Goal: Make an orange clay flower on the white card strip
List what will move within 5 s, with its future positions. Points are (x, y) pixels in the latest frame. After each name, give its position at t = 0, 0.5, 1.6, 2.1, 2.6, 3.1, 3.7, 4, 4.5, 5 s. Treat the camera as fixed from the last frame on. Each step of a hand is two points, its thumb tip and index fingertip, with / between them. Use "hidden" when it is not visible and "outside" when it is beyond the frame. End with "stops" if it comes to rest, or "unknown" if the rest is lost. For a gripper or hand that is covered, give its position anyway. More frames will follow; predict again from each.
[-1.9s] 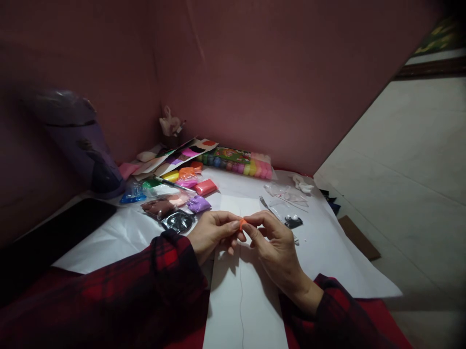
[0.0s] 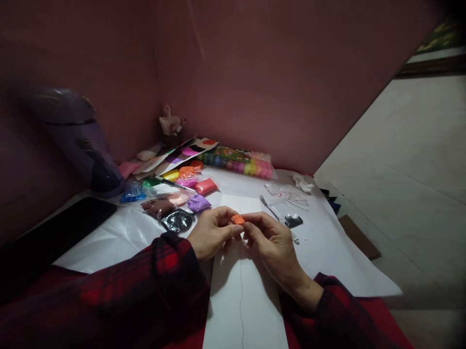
left hand: (250, 227)/(242, 224) (250, 217)/(243, 223) (247, 215)/(242, 223) (247, 219)/(243, 222) (245, 211)/(240, 221) (247, 217)/(241, 218) (251, 223)/(240, 217) (246, 217)/(243, 220) (247, 220)/(244, 215) (250, 222)/(247, 220)

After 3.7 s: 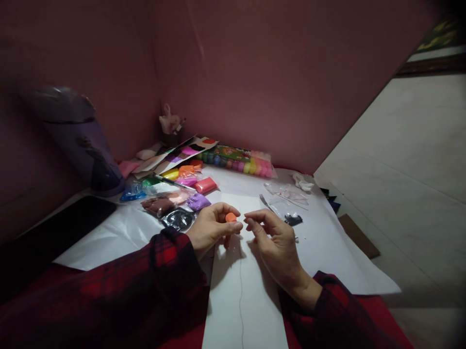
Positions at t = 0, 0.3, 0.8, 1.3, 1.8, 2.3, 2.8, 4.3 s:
left hand: (250, 221)/(239, 216) (246, 216)/(243, 218) (246, 218)/(243, 213) (249, 220)/(246, 218) (249, 219)/(245, 218) (244, 214)/(248, 219) stops

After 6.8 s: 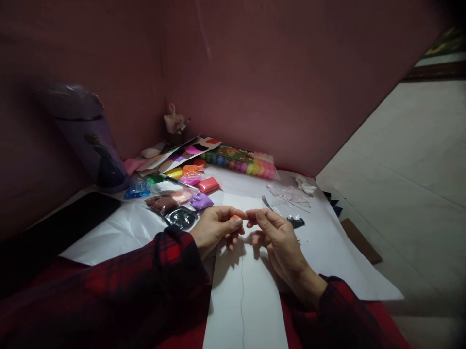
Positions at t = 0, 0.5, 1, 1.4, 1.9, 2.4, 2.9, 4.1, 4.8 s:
small orange clay piece: (234, 219) (239, 220) (234, 218) (237, 219) (240, 216) (240, 221) (240, 221) (238, 220) (243, 225)
right hand: (257, 211)/(248, 215) (254, 213)/(248, 216) (256, 212)/(250, 216) (255, 211)/(250, 217) (257, 210)/(252, 215) (255, 212)/(250, 217) (254, 214)/(250, 220) (251, 217)/(246, 223) (242, 224)/(242, 224)

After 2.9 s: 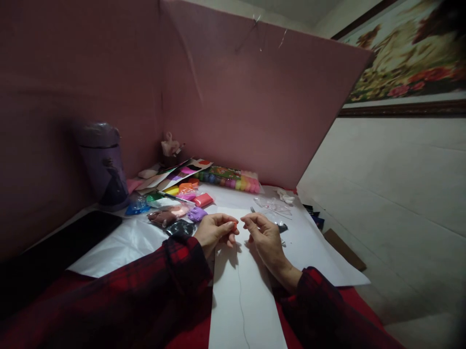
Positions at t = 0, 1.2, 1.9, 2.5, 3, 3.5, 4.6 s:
left hand: (240, 222)/(237, 223) (236, 220)/(236, 220) (242, 222)/(234, 223) (239, 223)/(232, 222) (238, 218)/(232, 224) (238, 213)/(233, 225) (236, 214)/(232, 224)
right hand: (245, 218)/(243, 225) (243, 221)/(240, 228) (236, 228)/(236, 228) (237, 230)/(235, 229) (238, 228)/(236, 226) (238, 227)/(234, 229) (246, 227)/(240, 226)

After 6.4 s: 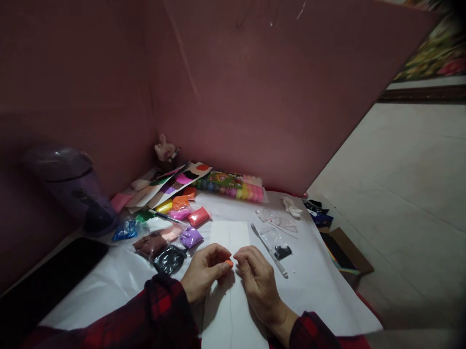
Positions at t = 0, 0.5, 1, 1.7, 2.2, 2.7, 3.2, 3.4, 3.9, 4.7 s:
left hand: (237, 262)/(231, 262) (236, 263)/(229, 256) (235, 260)/(231, 256) (231, 254)/(226, 255) (237, 263)/(233, 259) (236, 259)/(231, 260) (233, 252)/(229, 254) (234, 254)/(229, 261) (238, 259)/(233, 261) (237, 263)/(235, 257)
right hand: (241, 258)/(236, 267) (240, 262)/(233, 263) (237, 266)/(231, 266) (239, 262)/(235, 263) (236, 269)/(233, 268) (237, 266)/(232, 266) (237, 264)/(234, 265) (237, 266)/(234, 264) (237, 263)/(236, 264) (235, 266)/(231, 259)

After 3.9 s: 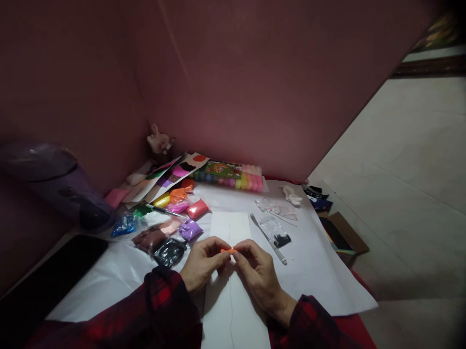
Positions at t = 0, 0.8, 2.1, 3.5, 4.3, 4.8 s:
left hand: (236, 252)/(231, 253) (235, 255)/(234, 248) (231, 249)/(226, 246) (235, 253)/(231, 254) stops

